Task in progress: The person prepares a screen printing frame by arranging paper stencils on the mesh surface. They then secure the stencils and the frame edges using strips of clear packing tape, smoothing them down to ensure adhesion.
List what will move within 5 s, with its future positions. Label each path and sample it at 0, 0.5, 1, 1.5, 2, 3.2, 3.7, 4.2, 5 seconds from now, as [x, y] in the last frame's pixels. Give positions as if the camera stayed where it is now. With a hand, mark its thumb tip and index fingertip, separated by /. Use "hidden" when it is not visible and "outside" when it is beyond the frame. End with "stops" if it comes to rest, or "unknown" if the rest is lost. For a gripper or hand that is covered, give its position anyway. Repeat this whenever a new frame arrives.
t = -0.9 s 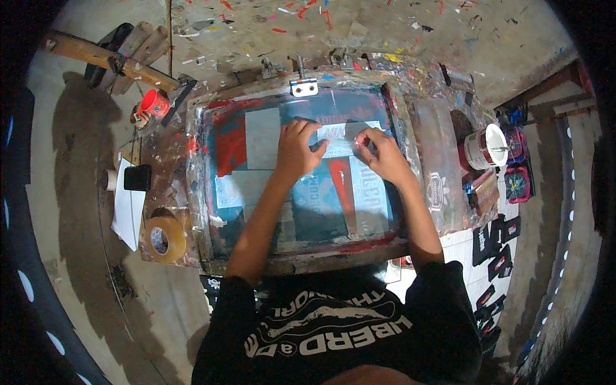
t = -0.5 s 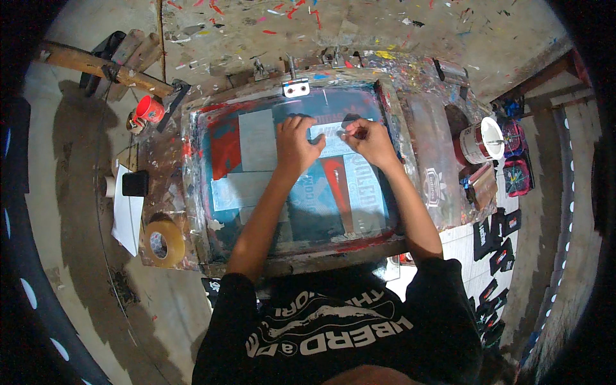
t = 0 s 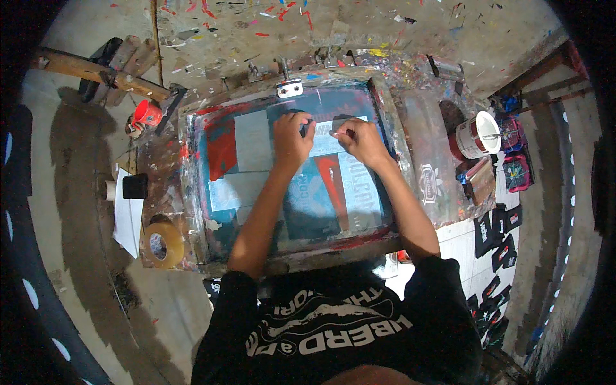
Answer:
strip of clear packing tape: [329, 134] [325, 147] [326, 146] [304, 145] [290, 153] [294, 159] [293, 162] [294, 163] [296, 151]
left hand: [314, 128]/[309, 118] [315, 148]/[316, 140] [317, 149]/[320, 146] [279, 148]/[281, 144] [256, 157]/[255, 147] [251, 166]/[250, 164] [251, 170]/[248, 167] [252, 175]/[249, 171] [250, 164]/[250, 160]
right hand: [339, 137]/[343, 135] [338, 159]/[339, 153] [332, 152]/[328, 146] [339, 156]/[329, 149] [337, 156]/[332, 147] [341, 155]/[336, 149] [340, 157]/[336, 151] [341, 158]/[338, 152] [343, 146]/[343, 143]

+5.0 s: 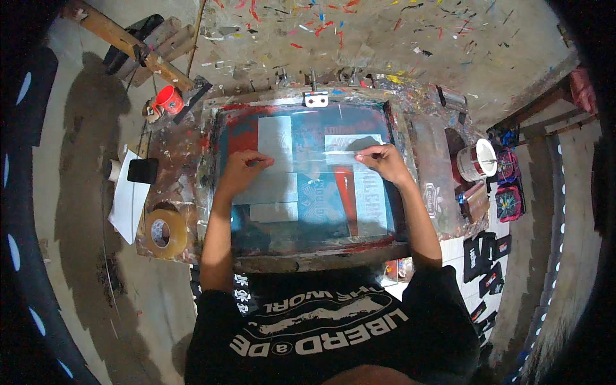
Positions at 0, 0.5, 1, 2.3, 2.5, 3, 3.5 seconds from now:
left hand: [270, 163]/[269, 160] [268, 153]/[268, 153] [268, 152]/[262, 144] [265, 156]/[268, 157] stops

